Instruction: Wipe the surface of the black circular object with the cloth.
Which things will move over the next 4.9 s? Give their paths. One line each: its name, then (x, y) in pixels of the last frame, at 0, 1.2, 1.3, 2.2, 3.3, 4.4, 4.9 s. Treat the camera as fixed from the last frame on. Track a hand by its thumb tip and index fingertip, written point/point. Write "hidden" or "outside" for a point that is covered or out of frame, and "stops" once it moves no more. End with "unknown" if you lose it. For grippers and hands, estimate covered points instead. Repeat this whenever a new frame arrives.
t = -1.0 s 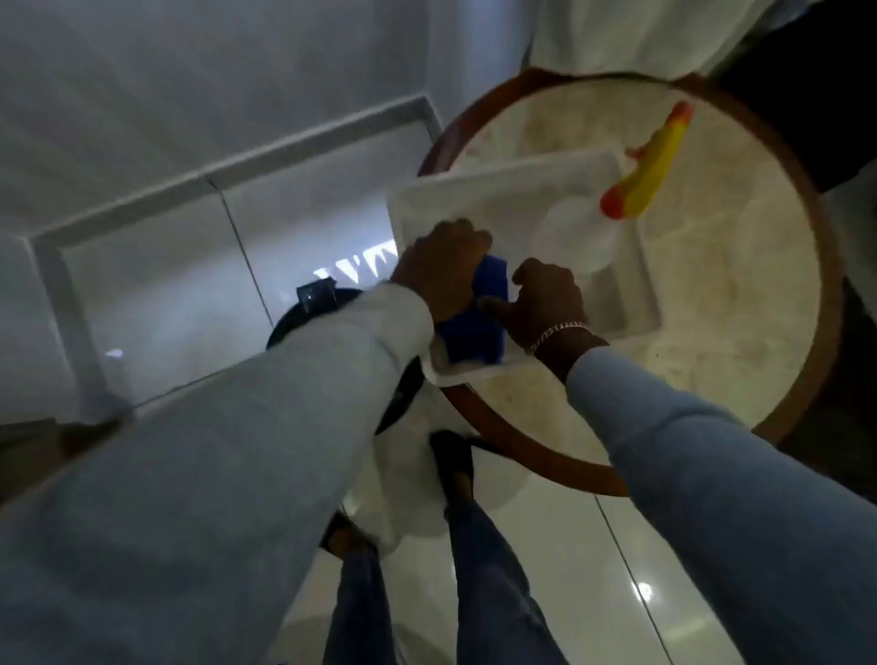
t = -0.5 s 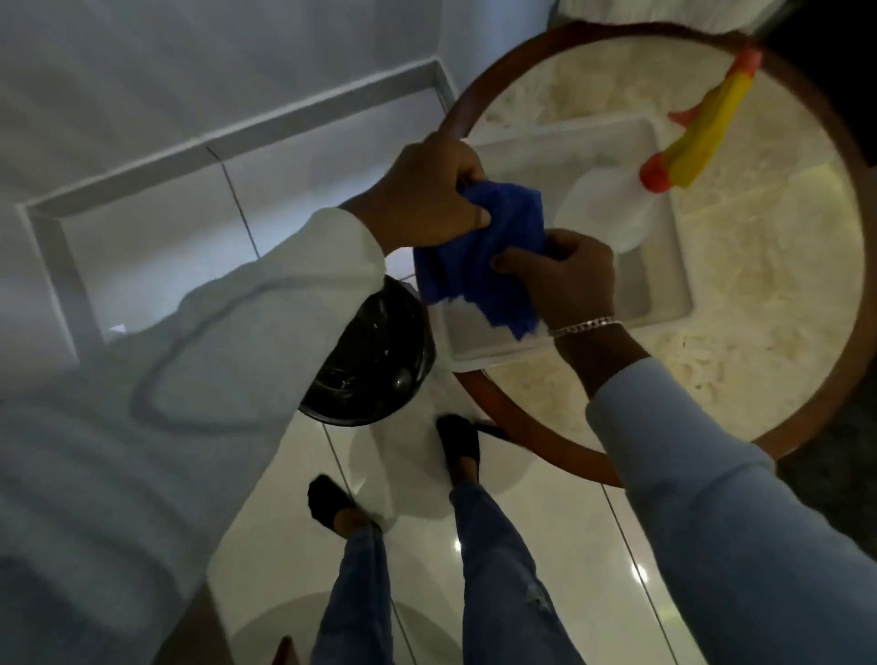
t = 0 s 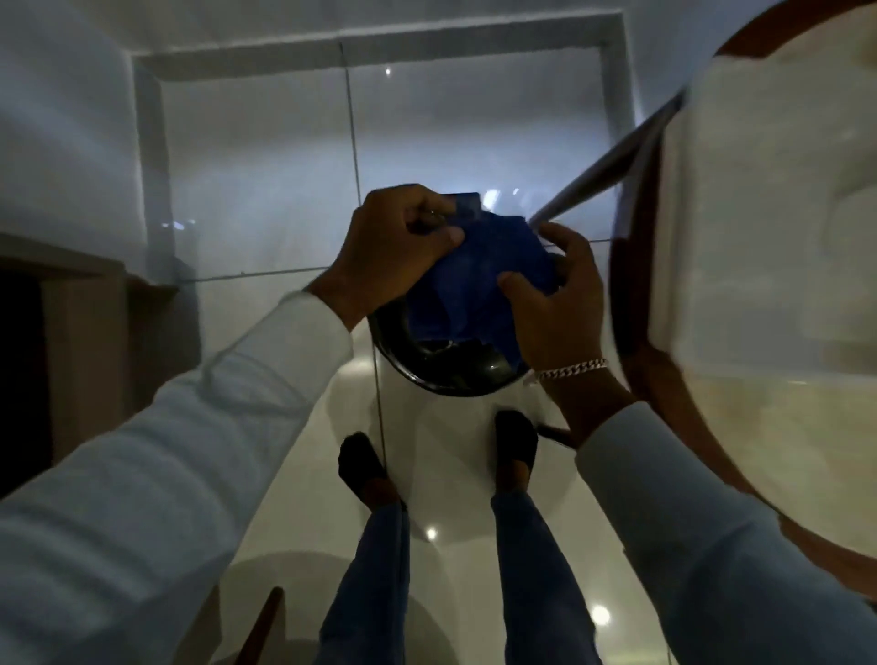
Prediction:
blue cloth: (476, 281) (476, 286) (474, 285) (526, 284) (445, 334) (538, 316) (548, 259)
left hand: (453, 236)/(452, 211) (422, 358)/(394, 258) (428, 358)/(405, 255) (435, 358)/(423, 251) (424, 336)/(419, 251) (433, 359)/(421, 250) (564, 232)/(545, 211)
right hand: (503, 275)/(536, 229) (444, 286)/(465, 250) (435, 296)/(460, 255) (521, 271)/(550, 250) (429, 366)/(414, 328) (533, 336)/(551, 314) (547, 288)/(592, 227)

